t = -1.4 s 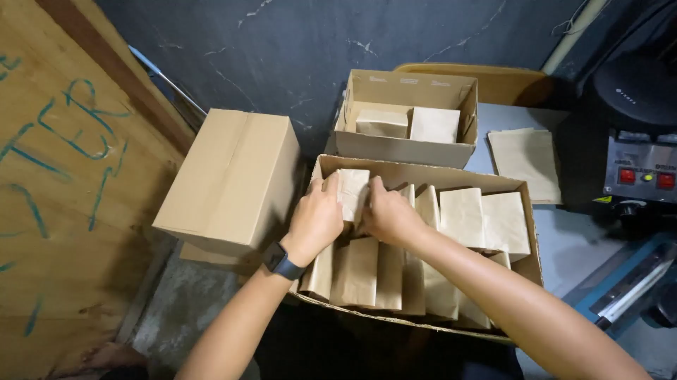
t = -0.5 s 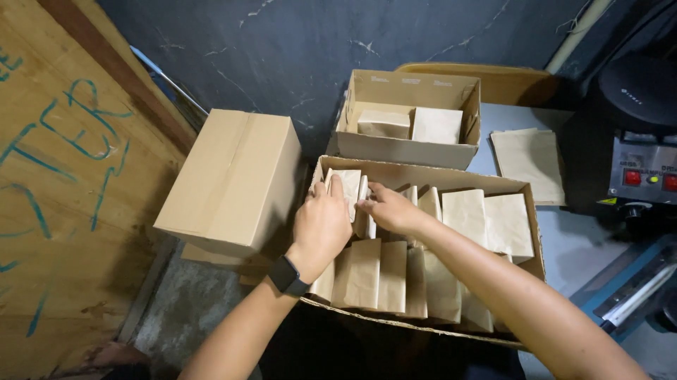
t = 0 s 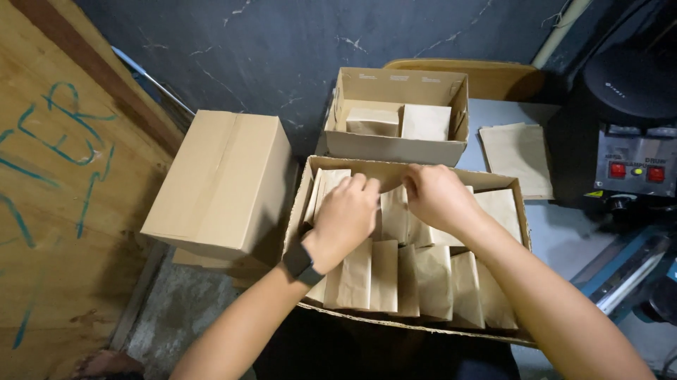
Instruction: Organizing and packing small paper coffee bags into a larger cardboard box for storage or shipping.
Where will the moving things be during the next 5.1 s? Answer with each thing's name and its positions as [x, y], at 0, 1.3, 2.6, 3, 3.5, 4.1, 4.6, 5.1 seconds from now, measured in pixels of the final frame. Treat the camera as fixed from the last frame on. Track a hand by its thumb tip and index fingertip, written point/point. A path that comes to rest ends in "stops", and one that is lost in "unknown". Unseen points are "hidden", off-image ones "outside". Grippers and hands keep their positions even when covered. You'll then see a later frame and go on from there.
folded brown paper coffee bag: [395, 214] [396, 166] [386, 216] [369, 185] stops
folded brown paper coffee bag: [420, 230] [420, 230] [420, 230] [415, 226] [411, 210] [392, 206] [391, 205] [392, 211]
left hand: [372, 203]/[371, 192] [356, 158]/[357, 162] [385, 223]/[390, 201] [374, 231]/[389, 212] [360, 221]/[380, 208] [365, 230]/[383, 203] stops
right hand: [412, 187]/[409, 186] [412, 169]/[407, 153] [392, 202]/[390, 201] [402, 194]/[398, 193] [406, 215]/[425, 189] [389, 212]/[401, 188] [391, 204]/[406, 193] [395, 210]/[408, 187]

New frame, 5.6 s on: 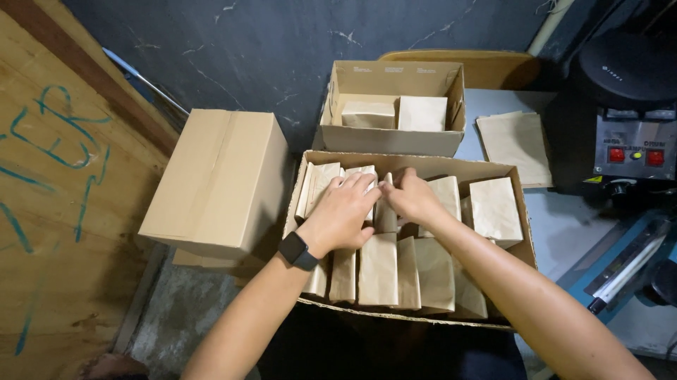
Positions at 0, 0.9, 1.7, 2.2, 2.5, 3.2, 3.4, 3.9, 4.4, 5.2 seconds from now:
folded brown paper coffee bag: [386, 206] [392, 200] [403, 200] [398, 175] [398, 175] [406, 181] [408, 183] [408, 179] [414, 179] [414, 179]
folded brown paper coffee bag: [443, 197] [443, 197] [456, 209] [502, 177] [504, 188] [490, 183] [468, 206] [433, 207] [427, 212] [415, 204]
folded brown paper coffee bag: [495, 210] [495, 210] [495, 210] [495, 210] [495, 210] [495, 210] [495, 210] [495, 210] [495, 210] [479, 218]
left hand: [370, 232]/[379, 194] [375, 224]/[383, 205] [397, 220]/[400, 192] [448, 214]/[432, 186] [424, 185]/[423, 184] [428, 188]/[424, 184] [409, 200]/[401, 184] [407, 208]/[400, 184] [420, 234]/[424, 196] [414, 223]/[416, 210]
right hand: [383, 184]/[399, 185] [413, 186]/[410, 180] [440, 209]/[447, 203] [452, 173]/[463, 153] [454, 158]/[469, 134] [466, 177]/[482, 160] [441, 207]/[468, 181] [401, 188]/[433, 194] [415, 199]/[400, 194] [492, 191]/[498, 186]

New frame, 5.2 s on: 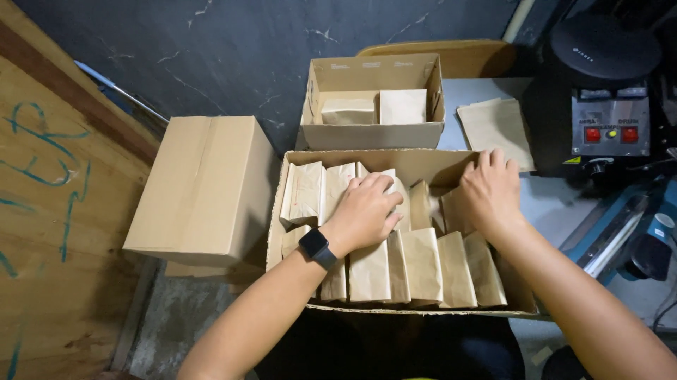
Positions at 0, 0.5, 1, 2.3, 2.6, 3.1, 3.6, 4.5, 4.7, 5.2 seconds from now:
folded brown paper coffee bag: [459, 207] [447, 206] [435, 198] [411, 192] [406, 191] [416, 195] [410, 194] [416, 201] [420, 202] [414, 212]
folded brown paper coffee bag: [332, 282] [332, 282] [332, 282] [332, 282] [332, 282] [332, 282] [332, 282] [341, 263] [340, 271] [351, 284]
left hand: [397, 217]/[399, 203] [389, 205]/[391, 186] [403, 211]/[405, 199] [394, 225]/[385, 177] [372, 230]/[369, 172] [322, 179]/[322, 159] [323, 224]/[321, 178] [337, 261]/[328, 265] [324, 259]/[315, 259] [306, 241]/[287, 273]
right hand: [473, 179]/[478, 174] [457, 193]/[464, 182] [428, 206]/[447, 186] [399, 183]/[403, 177] [397, 188]/[402, 180] [409, 175]/[419, 186] [396, 182]/[409, 180] [416, 183]/[442, 162] [413, 191]/[434, 167] [378, 243]/[364, 215]

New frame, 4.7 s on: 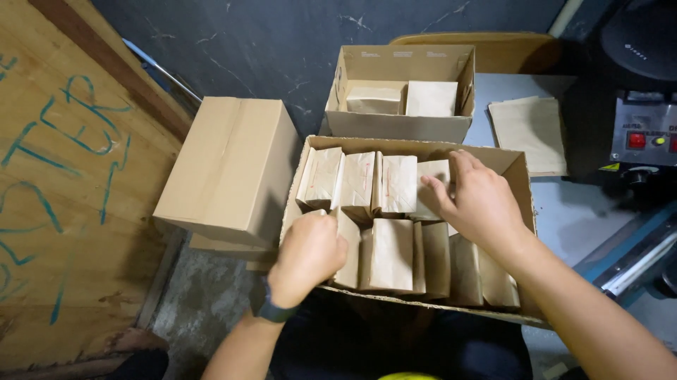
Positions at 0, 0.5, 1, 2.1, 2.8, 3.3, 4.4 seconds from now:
folded brown paper coffee bag: hidden hidden hidden [321, 243] [306, 231] stops
folded brown paper coffee bag: [345, 248] [347, 234] [400, 231] [402, 234] [341, 251] [339, 258] hidden
folded brown paper coffee bag: [389, 254] [389, 254] [389, 254] [389, 254] [389, 254] [384, 276] [352, 256]
left hand: [335, 241]/[326, 240] [315, 216]/[294, 244] [344, 229]/[348, 231] [315, 231]/[322, 226] [327, 232]/[326, 232] [332, 254]/[336, 220] [332, 244]/[331, 219]
right hand: [429, 181]/[454, 159] [387, 228]/[377, 201] [416, 219]/[416, 180] [411, 221]/[409, 184] [351, 240]/[357, 217] [358, 238]/[350, 241] [368, 259]/[366, 260]

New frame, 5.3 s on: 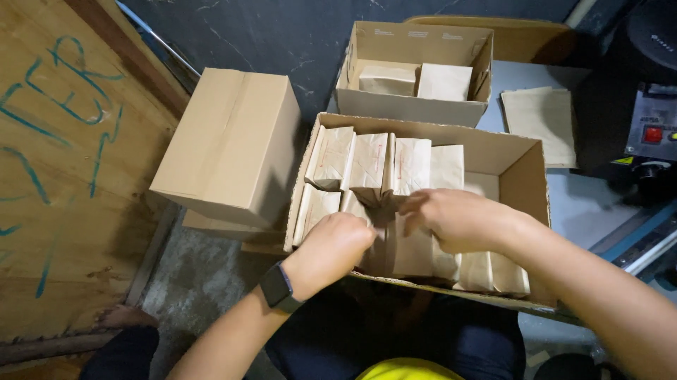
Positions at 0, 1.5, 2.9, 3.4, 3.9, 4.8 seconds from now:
folded brown paper coffee bag: [355, 216] hidden [358, 193] [357, 199] stops
folded brown paper coffee bag: [413, 249] [397, 214] [379, 222] [380, 211] [375, 207] [385, 219]
folded brown paper coffee bag: [445, 263] [445, 263] [445, 263] [438, 246] [415, 238] [403, 233]
left hand: [357, 241]/[361, 245] [360, 202]/[374, 208] [376, 233]/[372, 211] [389, 251]/[394, 246] [387, 247]/[388, 242] [383, 247]/[381, 208]
right hand: [440, 227]/[415, 237] [412, 209]/[405, 182] [382, 238]/[378, 220] [462, 244]/[455, 244] [436, 234]/[427, 239] [416, 252]/[404, 256]

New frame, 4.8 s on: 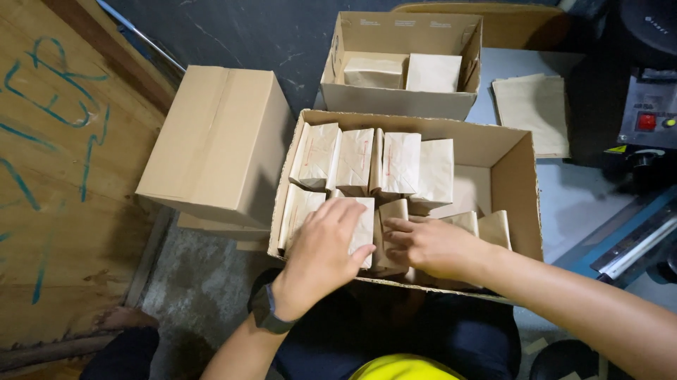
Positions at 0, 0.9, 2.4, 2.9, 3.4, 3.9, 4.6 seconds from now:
folded brown paper coffee bag: [392, 232] [388, 233] [392, 212] [396, 217] [396, 217] [396, 217] [389, 232]
folded brown paper coffee bag: [460, 224] [450, 238] [441, 250] [465, 240] [444, 222] [456, 230] [417, 239]
left hand: [370, 249]/[367, 208] [345, 231]/[337, 204] [429, 257]/[418, 253] [450, 262]/[452, 219] [421, 195]/[437, 193] [408, 209]/[409, 227] [399, 233]/[398, 229]
right hand: [405, 251]/[394, 255] [407, 230]/[406, 234] [468, 232]/[454, 242] [491, 223]/[462, 208] [459, 278]/[455, 236] [465, 255]/[478, 212] [399, 252]/[407, 244]

